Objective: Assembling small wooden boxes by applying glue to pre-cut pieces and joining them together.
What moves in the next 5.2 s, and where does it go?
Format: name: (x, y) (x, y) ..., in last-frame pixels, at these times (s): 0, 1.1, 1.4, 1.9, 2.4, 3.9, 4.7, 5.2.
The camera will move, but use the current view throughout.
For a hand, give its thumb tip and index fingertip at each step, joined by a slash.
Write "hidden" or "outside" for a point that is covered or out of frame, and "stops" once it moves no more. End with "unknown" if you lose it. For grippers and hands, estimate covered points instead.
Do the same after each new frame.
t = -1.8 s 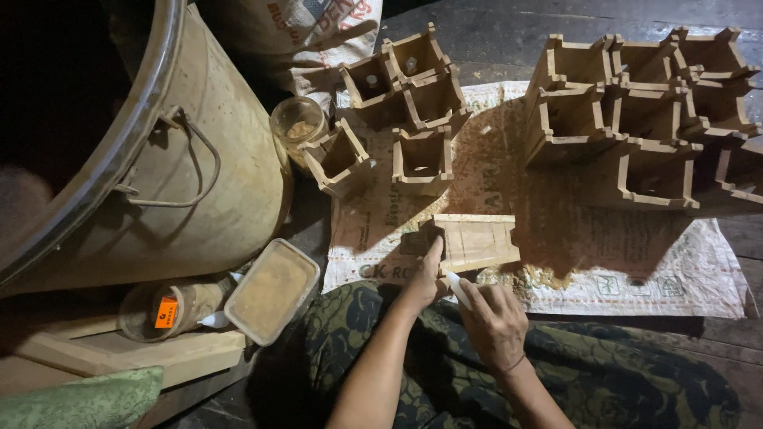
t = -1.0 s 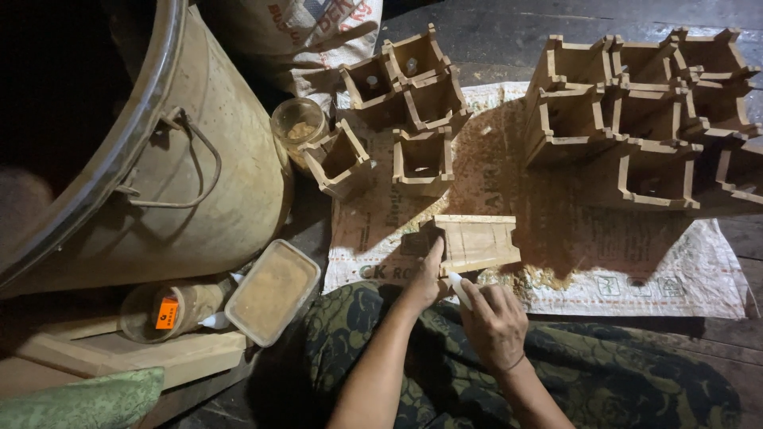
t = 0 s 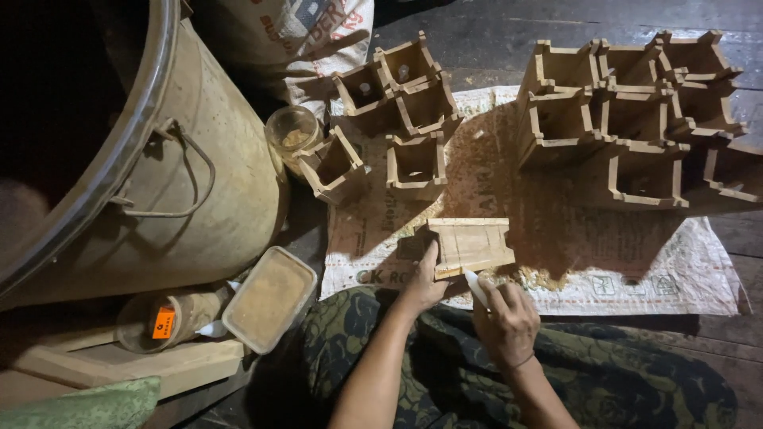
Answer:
small wooden box: (471, 247) (470, 247) (471, 248) (470, 248) (471, 247) (468, 261) (485, 275) (463, 274)
small white glue bottle: (477, 287) (501, 283) (508, 281) (518, 280) (540, 275) (585, 250) stops
left hand: (455, 276)/(440, 237) (463, 275)/(455, 243) (459, 276)/(453, 242) (461, 276)/(450, 237) (461, 280)/(435, 238) (441, 250)/(447, 252) (452, 261)/(465, 260) (447, 289)/(440, 284)
right hand: (476, 286)/(478, 279) (500, 283)/(504, 275) (508, 280)/(510, 274) (515, 278)/(522, 272) (535, 278)/(543, 270) (576, 262)/(588, 251) (519, 284)/(531, 248) (504, 288)/(501, 270)

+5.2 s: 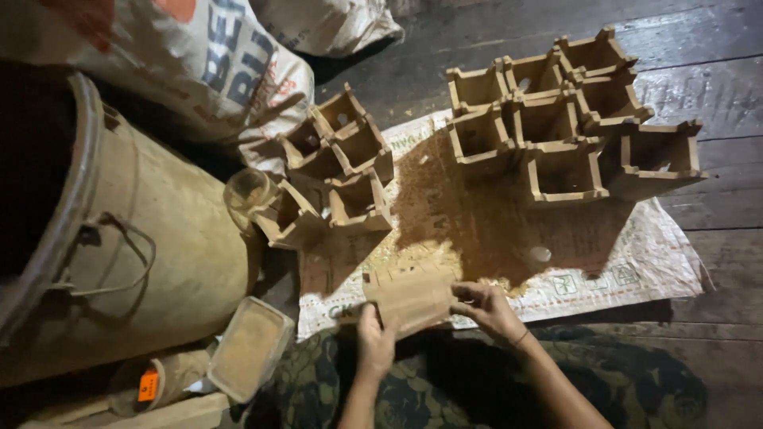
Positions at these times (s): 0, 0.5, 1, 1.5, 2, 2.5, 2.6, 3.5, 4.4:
small wooden box: (410, 299) (389, 283) (403, 287) (416, 293) (419, 298) (419, 300) (420, 300) (406, 296) (419, 304)
left hand: (397, 316)/(390, 312) (365, 295)/(346, 291) (383, 303)/(368, 292) (395, 308)/(385, 296) (391, 309)/(384, 298) (396, 306)/(389, 296) (394, 306)/(389, 298) (383, 306)/(375, 298) (390, 308)/(386, 296)
right hand: (449, 307)/(447, 289) (494, 280)/(493, 266) (479, 288)/(467, 281) (451, 283)/(454, 277) (451, 279)/(454, 271) (450, 278)/(453, 268) (453, 274)/(452, 263) (486, 283)/(473, 277) (441, 291)/(447, 273)

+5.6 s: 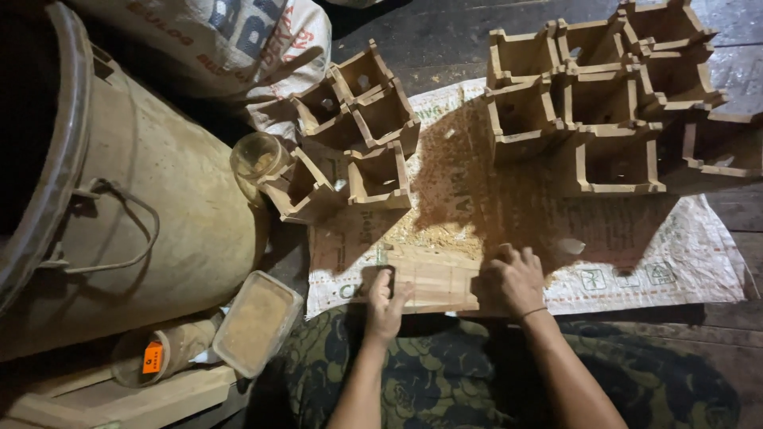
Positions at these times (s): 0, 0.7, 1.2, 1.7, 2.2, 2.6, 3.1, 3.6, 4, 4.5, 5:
small wooden box: (434, 282) (443, 286) (411, 270) (436, 282) (443, 285) stops
left hand: (413, 290)/(407, 280) (425, 290)/(420, 275) (391, 282)/(384, 273) (423, 287)/(414, 278) (433, 287)/(417, 272) (429, 290)/(422, 273) (425, 289)/(417, 265) (420, 300)/(404, 270) (424, 301)/(405, 271) (438, 294)/(403, 262) (437, 296)/(411, 263)
right hand: (502, 278)/(489, 268) (463, 272)/(466, 260) (512, 272)/(487, 251) (491, 260)/(491, 257) (457, 278)/(465, 264) (459, 264)/(469, 255) (522, 279)/(519, 263) (539, 272)/(530, 260) (510, 262)/(515, 263) (461, 273)/(463, 263) (473, 257)/(474, 252)

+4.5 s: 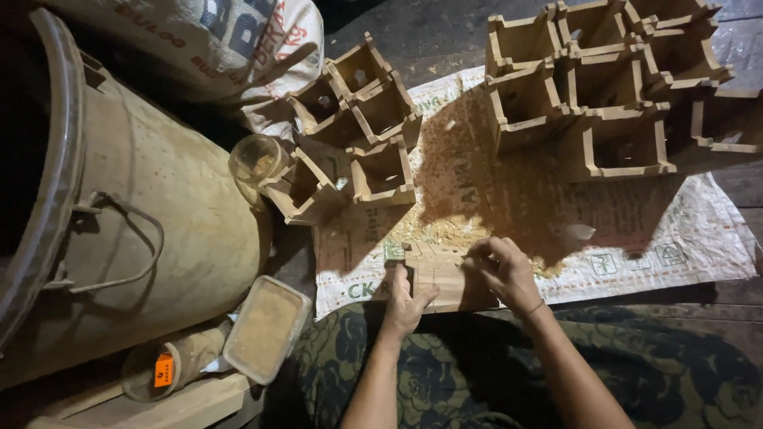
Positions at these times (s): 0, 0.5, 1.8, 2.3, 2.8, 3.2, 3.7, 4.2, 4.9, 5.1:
small wooden box: (451, 279) (452, 278) (452, 276) (443, 268) (448, 270) (449, 269) (445, 264) stops
left hand: (446, 286)/(408, 256) (445, 289)/(416, 257) (438, 293)/(419, 264) (429, 288)/(406, 260) (432, 295)/(410, 268) (434, 293)/(411, 264) (440, 289)/(416, 258) (439, 287)/(419, 253) stops
right hand: (468, 264)/(469, 254) (479, 247)/(479, 242) (474, 242)/(477, 238) (526, 249)/(535, 238) (527, 192)/(527, 166) (514, 212)/(511, 199) (443, 256)/(448, 240) (440, 254)/(452, 244) (413, 284)/(413, 253) (413, 284)/(410, 259)

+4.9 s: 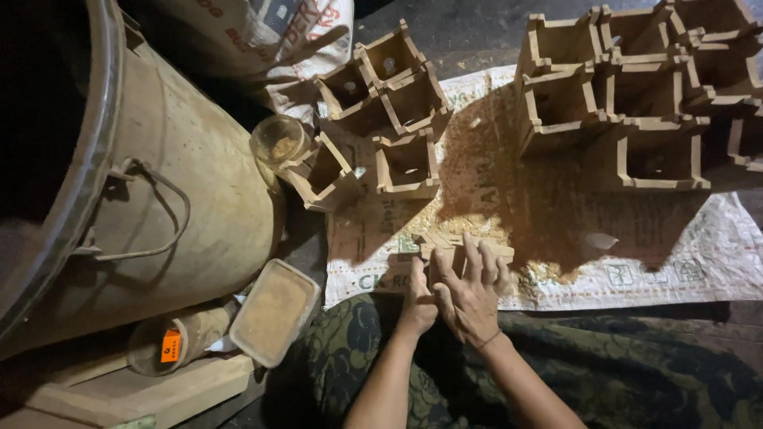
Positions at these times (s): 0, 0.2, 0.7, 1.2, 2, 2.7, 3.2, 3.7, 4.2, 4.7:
left hand: (458, 287)/(433, 253) (460, 285)/(435, 251) (449, 283)/(426, 252) (434, 285)/(424, 257) (453, 298)/(426, 265) (439, 298)/(422, 257) (444, 294)/(439, 263) (452, 285)/(441, 256) (452, 295)/(433, 263) (451, 294)/(432, 263)
right hand: (434, 284)/(436, 252) (434, 284)/(433, 259) (428, 286)/(428, 255) (425, 288)/(425, 257) (552, 233)/(545, 230) (433, 269)/(430, 256) (434, 285)/(434, 262) (437, 284)/(434, 265) (536, 263)/(538, 262) (501, 258)/(507, 255)

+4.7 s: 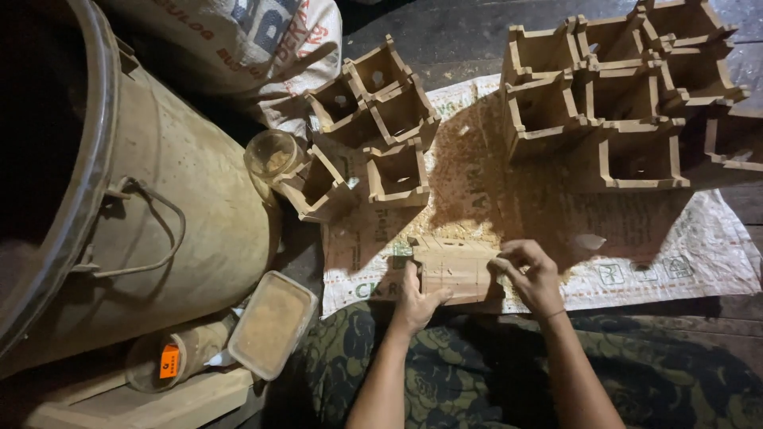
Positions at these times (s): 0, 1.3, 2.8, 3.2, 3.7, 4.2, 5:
left hand: (447, 298)/(427, 268) (453, 296)/(429, 261) (455, 295)/(434, 263) (449, 297)/(428, 267) (449, 297)/(427, 264) (453, 293)/(431, 263) (431, 276)/(413, 270)
right hand: (492, 260)/(499, 257) (470, 253)/(472, 234) (506, 229)/(507, 220) (532, 254)/(534, 255) (470, 250)/(474, 239) (483, 239)/(486, 236) (577, 248)/(587, 248)

